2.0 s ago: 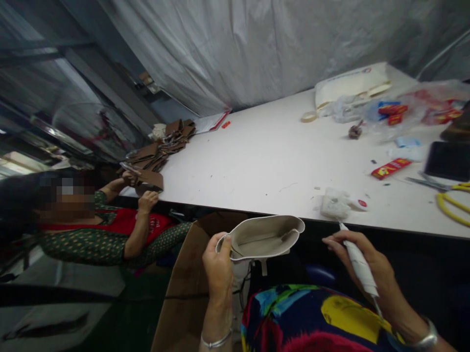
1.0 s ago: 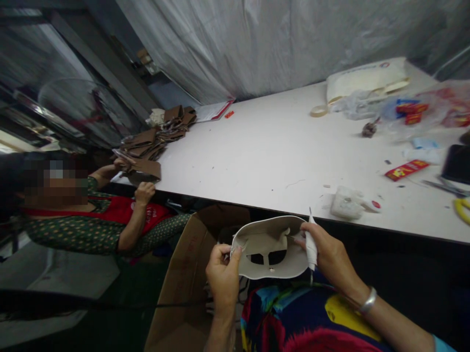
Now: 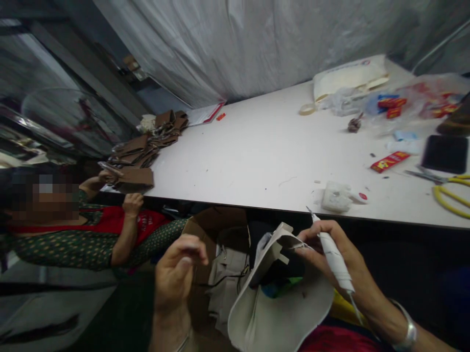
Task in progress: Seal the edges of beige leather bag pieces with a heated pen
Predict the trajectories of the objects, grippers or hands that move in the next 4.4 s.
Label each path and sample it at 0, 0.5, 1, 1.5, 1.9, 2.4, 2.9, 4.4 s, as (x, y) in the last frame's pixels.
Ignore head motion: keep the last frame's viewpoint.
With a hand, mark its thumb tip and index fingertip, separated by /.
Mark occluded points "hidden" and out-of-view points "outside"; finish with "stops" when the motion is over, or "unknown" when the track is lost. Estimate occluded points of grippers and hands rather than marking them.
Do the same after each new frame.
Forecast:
white wrapped heated pen: (335, 259) (342, 252) (341, 244) (402, 226) (387, 214) (369, 208) (382, 220) (372, 208)
beige leather bag: (278, 296) (285, 281) (294, 264) (279, 249) (321, 256) (318, 259) (321, 265) (313, 255)
left hand: (191, 262)/(202, 250) (310, 247)/(315, 230) (312, 233)/(319, 232) (291, 203)/(284, 207) (324, 227)/(321, 228) (325, 230)/(324, 231) (329, 235)/(327, 235) (313, 221)/(308, 222)
right hand: (301, 247)/(310, 237) (318, 237)/(318, 232) (320, 230)/(321, 226) (364, 208)/(362, 207) (355, 201)/(355, 202) (346, 200)/(346, 200) (348, 214)/(345, 224) (347, 200)/(346, 200)

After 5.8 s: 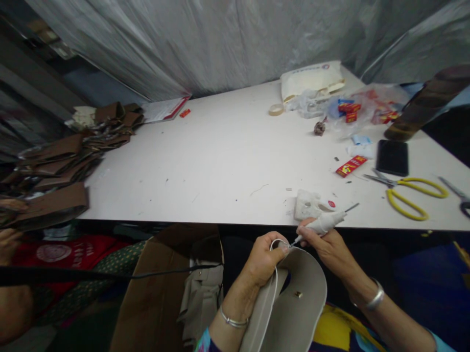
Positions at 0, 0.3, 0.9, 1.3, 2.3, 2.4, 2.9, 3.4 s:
white wrapped heated pen: (323, 224) (333, 252) (326, 267) (324, 274) (338, 300) (339, 302) (347, 307) (348, 304)
beige leather bag: (290, 299) (285, 298) (287, 304) (285, 313) (294, 341) (294, 342) (295, 344) (293, 346)
left hand: (293, 251)/(287, 249) (287, 246)/(280, 245) (285, 249)/(282, 250) (282, 254)/(282, 254) (297, 268)/(294, 271) (300, 268)/(294, 271) (301, 275)/(299, 274) (304, 272)/(296, 274)
right hand: (299, 227)/(299, 233) (300, 248)/(298, 250) (296, 253)/(292, 251) (288, 257)/(292, 257) (304, 274)/(303, 275) (306, 277)/(304, 275) (309, 278)/(308, 279) (310, 278)/(309, 275)

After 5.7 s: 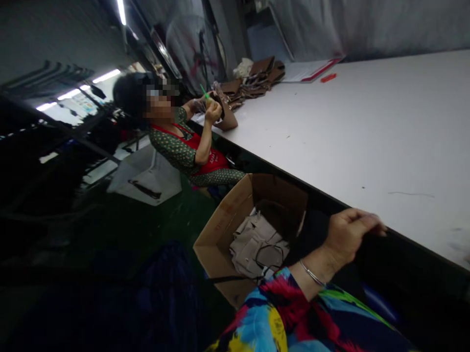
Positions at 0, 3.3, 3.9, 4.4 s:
beige leather bag: hidden hidden outside (395, 344)

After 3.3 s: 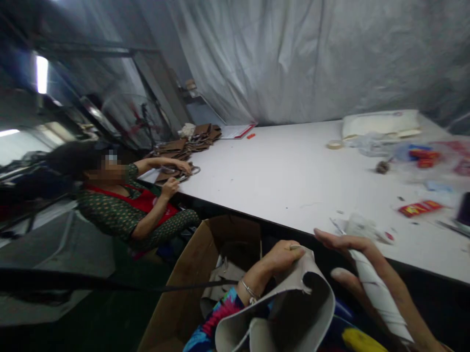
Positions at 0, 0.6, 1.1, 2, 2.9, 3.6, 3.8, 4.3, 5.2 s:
white wrapped heated pen: (376, 289) outside (396, 336) (412, 334) (395, 310) (419, 249) (409, 245) (400, 237) (406, 267)
beige leather bag: hidden (323, 333) (320, 326) (341, 328) (347, 295) (348, 287) (347, 285) (341, 298) (343, 308)
right hand: (329, 267)/(330, 247) (381, 335)/(362, 316) (361, 305)/(360, 302) (366, 288)/(367, 289) (364, 276)/(360, 279) (386, 232)/(386, 234) (381, 231)/(379, 233) (377, 228)/(377, 230) (374, 258)/(376, 273)

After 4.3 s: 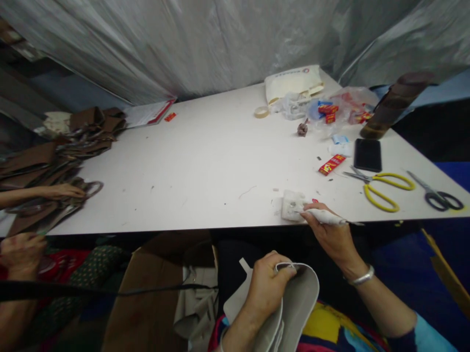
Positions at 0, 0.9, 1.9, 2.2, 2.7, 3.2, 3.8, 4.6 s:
white wrapped heated pen: (323, 216) (332, 252) (344, 227) (322, 225) (332, 232) (322, 242) (315, 245) (320, 282)
beige leather bag: (286, 308) (290, 319) (284, 293) (283, 293) (276, 311) (278, 315) (277, 314) (277, 321)
left hand: (292, 271)/(296, 271) (299, 277)/(303, 278) (285, 266)/(287, 266) (283, 262)/(284, 261) (282, 261)/(280, 260) (285, 263)/(285, 261) (280, 262)/(281, 261) (281, 265)/(283, 265)
right hand: (304, 213)/(305, 212) (307, 253)/(311, 266) (317, 216)/(314, 216) (303, 218)/(303, 216) (303, 222)/(303, 220) (298, 245)/(299, 252) (293, 250)/(292, 254) (297, 266)/(291, 259)

